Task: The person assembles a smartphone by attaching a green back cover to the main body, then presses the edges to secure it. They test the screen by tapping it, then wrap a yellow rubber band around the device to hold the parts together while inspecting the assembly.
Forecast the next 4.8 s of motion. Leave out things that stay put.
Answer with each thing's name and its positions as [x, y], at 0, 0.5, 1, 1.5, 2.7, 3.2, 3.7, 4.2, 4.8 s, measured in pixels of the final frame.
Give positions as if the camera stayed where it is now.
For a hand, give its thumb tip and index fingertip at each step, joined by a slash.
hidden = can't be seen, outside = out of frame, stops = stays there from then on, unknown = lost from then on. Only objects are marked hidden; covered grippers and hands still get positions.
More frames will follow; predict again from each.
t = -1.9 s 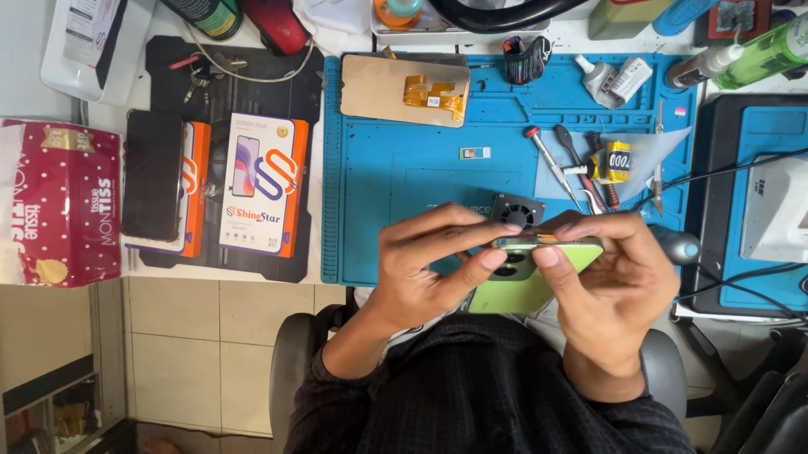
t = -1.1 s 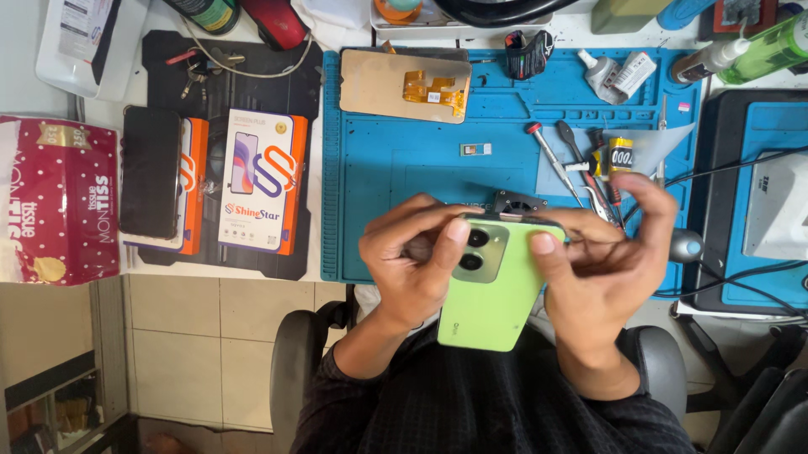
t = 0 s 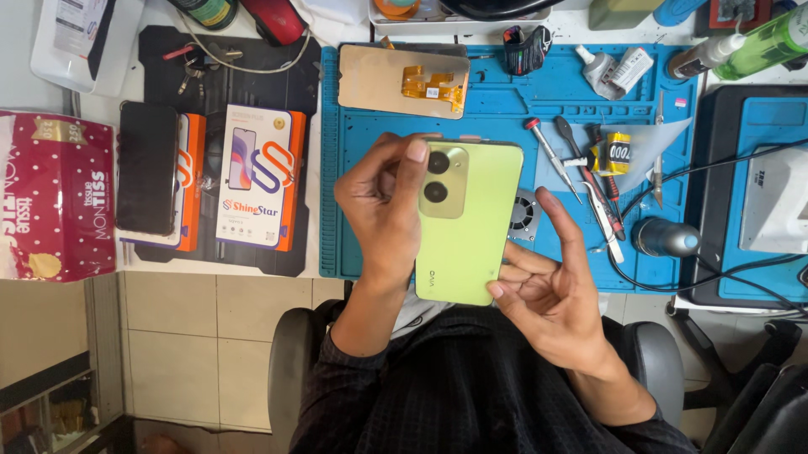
green smartphone: [467, 222] [468, 207] [487, 179] [467, 178] [455, 221] [461, 228] [459, 198] [376, 210] [407, 227]
small SIM card tray: [481, 145] [481, 145] [481, 145] [481, 145] [481, 145] [481, 145] [481, 145] [459, 145] [443, 139]
left hand: [421, 147]/[434, 146] [418, 139]/[428, 139] [526, 226]/[477, 142] [513, 205]/[495, 168] [473, 207]/[470, 156] [462, 195]/[466, 174] [385, 162]/[399, 94] [377, 222]/[386, 161] [402, 226]/[431, 181]
right hand: [498, 285]/[549, 194] [503, 278]/[545, 199] [526, 240]/[592, 186] [505, 260]/[585, 184] [494, 283]/[569, 212] [500, 282]/[576, 211] [521, 258]/[583, 189] [476, 155]/[479, 137] [463, 147]/[463, 137]

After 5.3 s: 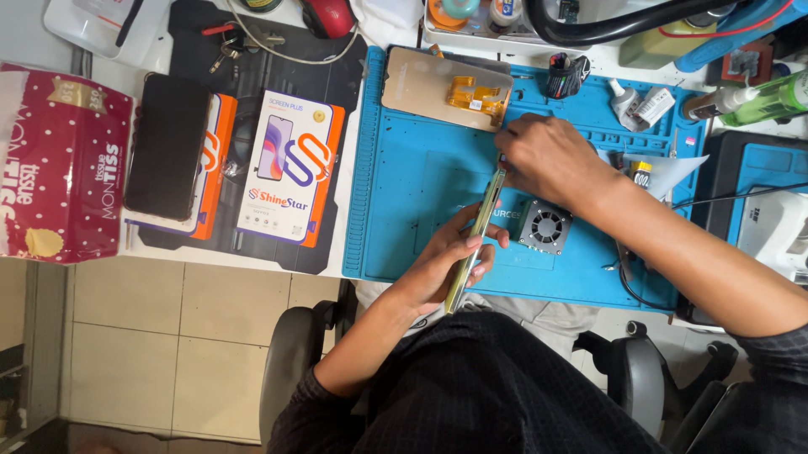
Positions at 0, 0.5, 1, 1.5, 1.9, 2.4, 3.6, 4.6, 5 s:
left hand: [480, 238]/[498, 204] [481, 236]/[503, 204] [477, 221]/[518, 211] [480, 221]/[522, 212] [480, 221]/[524, 213] [477, 219]/[525, 213] [466, 212]/[527, 214] [460, 207]/[535, 224] [459, 210]/[541, 238]
right hand: [507, 175]/[510, 151] [515, 166]/[509, 145] [504, 180]/[495, 150] [491, 178]/[486, 152] [492, 183]/[486, 154] [491, 182]/[489, 155] [497, 173]/[496, 146] [512, 169]/[498, 159] [512, 180]/[496, 163]

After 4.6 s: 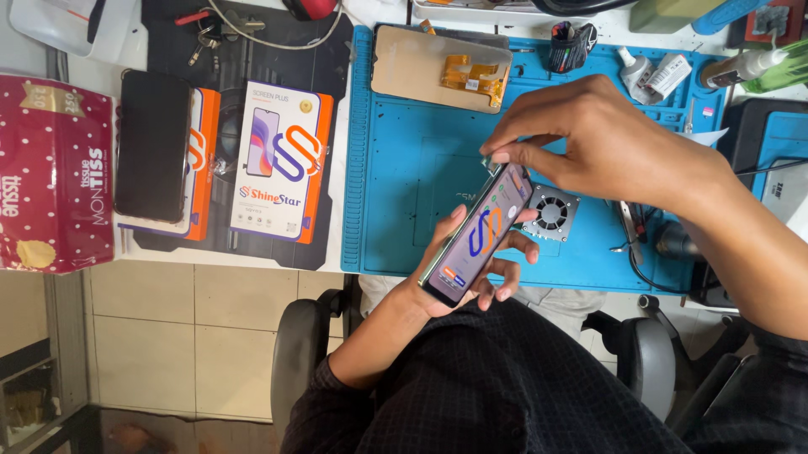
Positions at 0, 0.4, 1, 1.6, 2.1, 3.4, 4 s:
small SIM card tray: [489, 164] [490, 168] [500, 175] [509, 182] [517, 186] [505, 181] [509, 185]
left hand: [455, 199]/[536, 212] [454, 202]/[543, 227] [462, 202]/[548, 237] [465, 211]/[547, 242] [468, 214]/[549, 244] [448, 203]/[538, 237] [443, 205]/[543, 241]
right hand: [506, 159]/[491, 148] [508, 169]/[490, 152] [511, 166]/[500, 153] [515, 176]/[501, 167] [524, 176]/[518, 167] [532, 183]/[507, 171] [550, 179]/[508, 179]

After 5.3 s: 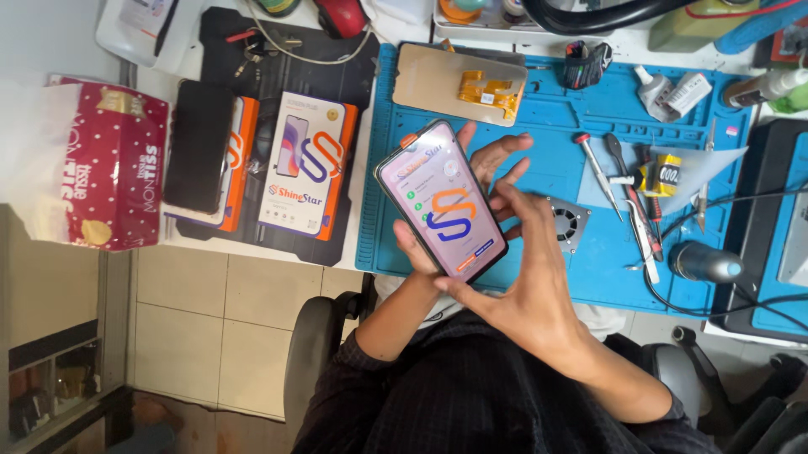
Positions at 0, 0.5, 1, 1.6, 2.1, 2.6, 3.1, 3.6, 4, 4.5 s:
green smartphone: [442, 203] [414, 196] [408, 201] [440, 198] [462, 189] [468, 179] [476, 172] stops
left hand: [387, 223]/[468, 124] [325, 186]/[460, 147] [311, 194]/[450, 129] [354, 178]/[485, 155] [377, 173]/[510, 144] [389, 168]/[491, 112] [399, 164]/[501, 111] [407, 162]/[502, 110] stops
right hand: [443, 286]/[503, 186] [451, 289]/[499, 204] [457, 278]/[504, 206] [478, 289]/[540, 227] [497, 268]/[559, 214] [508, 259]/[547, 186] [514, 250]/[544, 181] [513, 257]/[543, 182] [521, 261]/[543, 183] [532, 264]/[545, 182]

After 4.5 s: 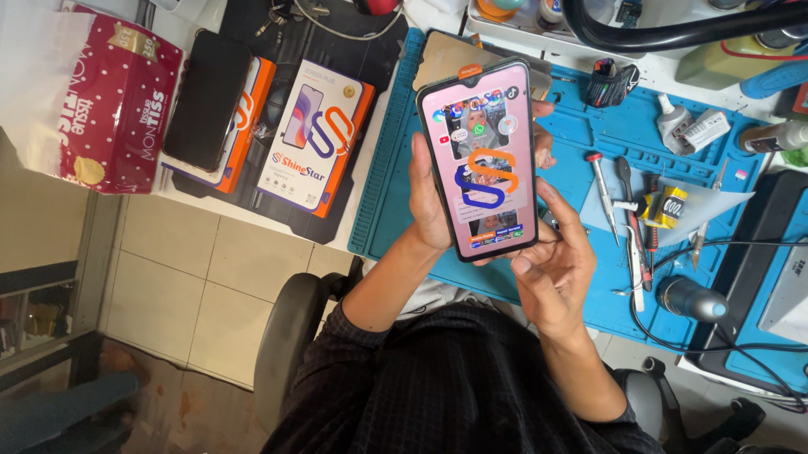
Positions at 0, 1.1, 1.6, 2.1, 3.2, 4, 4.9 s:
green smartphone: [478, 161] [474, 170] [475, 169] [477, 169] [474, 188] stops
left hand: [407, 132]/[515, 101] [399, 128]/[530, 129] [399, 131]/[522, 112] [402, 131]/[534, 143] [433, 121]/[528, 167] [423, 120]/[532, 166] [417, 118]/[525, 174]
right hand: [516, 259]/[541, 181] [502, 273]/[539, 196] [500, 276]/[537, 197] [500, 275]/[537, 196] [476, 303]/[518, 231] [486, 299]/[522, 226] [486, 300]/[522, 226]

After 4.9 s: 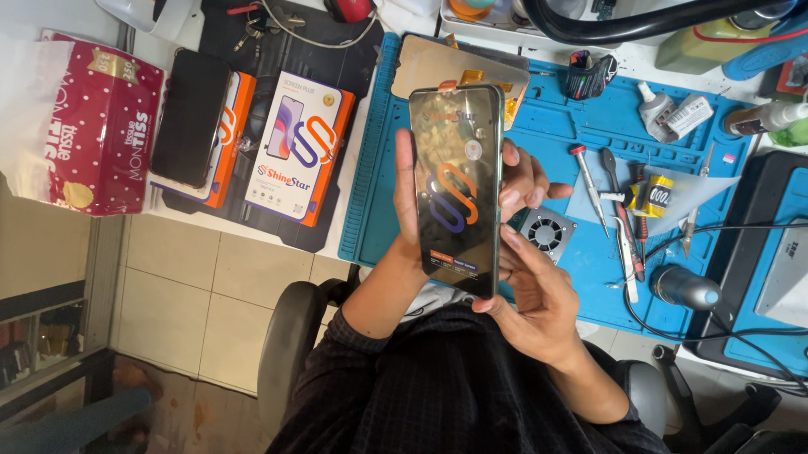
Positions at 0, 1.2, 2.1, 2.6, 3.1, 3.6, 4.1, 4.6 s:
green smartphone: [456, 190] [459, 187] [466, 180] [467, 178] [483, 178] [494, 169] [538, 167] [521, 178]
left hand: [393, 126]/[502, 177] [401, 123]/[507, 170] [401, 126]/[520, 156] [398, 131]/[522, 156] [437, 177]/[512, 124] [496, 210]/[488, 119] [534, 191]/[495, 109] [567, 251]/[486, 119]
right hand: [477, 303]/[508, 226] [485, 301]/[513, 223] [507, 298]/[525, 213] [505, 296]/[526, 207] [483, 270]/[543, 182] [525, 255]/[561, 180] [607, 241]/[514, 222] [582, 260]/[507, 236]

